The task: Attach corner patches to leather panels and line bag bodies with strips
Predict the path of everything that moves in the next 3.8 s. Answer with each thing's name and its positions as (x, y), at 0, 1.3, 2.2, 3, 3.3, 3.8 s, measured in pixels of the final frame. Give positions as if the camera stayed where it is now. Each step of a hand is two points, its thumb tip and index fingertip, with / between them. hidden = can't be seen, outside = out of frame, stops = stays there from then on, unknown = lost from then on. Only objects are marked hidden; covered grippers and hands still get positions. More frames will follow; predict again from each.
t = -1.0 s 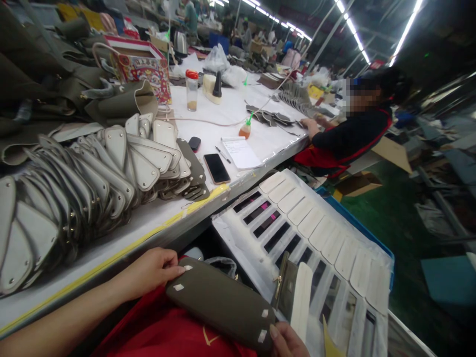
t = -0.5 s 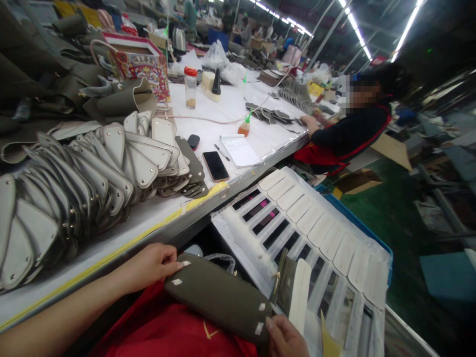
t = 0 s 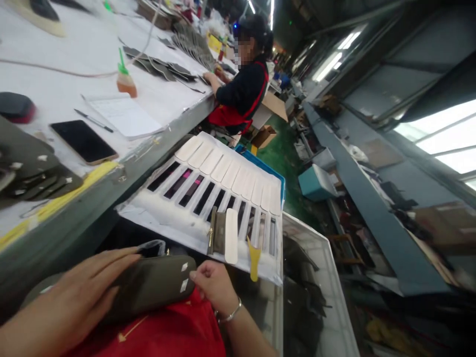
olive leather bag with studded base panel: (126, 288) (108, 294) (119, 290) (99, 297) (103, 294) (109, 295)
left hand: (138, 288)/(154, 259) (174, 298)/(192, 264) (140, 304)/(152, 270) (15, 299)/outside (21, 294)/outside (80, 277)/(92, 266)
right hand: (188, 272)/(195, 277) (193, 274)/(198, 278) (193, 265)/(200, 259) (33, 336)/(59, 272) (33, 333)/(56, 271) (134, 268)/(154, 257)

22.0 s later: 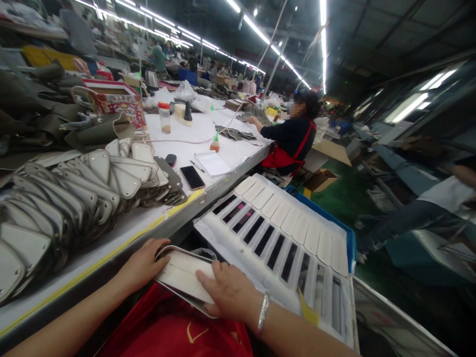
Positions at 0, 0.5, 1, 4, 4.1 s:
olive bag body with slotted base: (190, 288) (189, 281) (192, 278) (205, 275) (203, 273)
olive zip pocket with white strip: (187, 275) (187, 268) (189, 267) hidden (208, 273)
left hand: (169, 256)/(171, 243) (168, 250)/(174, 241) (163, 251)/(180, 236) unknown
right hand: (207, 310)/(199, 273) (202, 298)/(196, 264) (201, 298)/(195, 264) (259, 290)/(251, 274) (260, 292)/(252, 275)

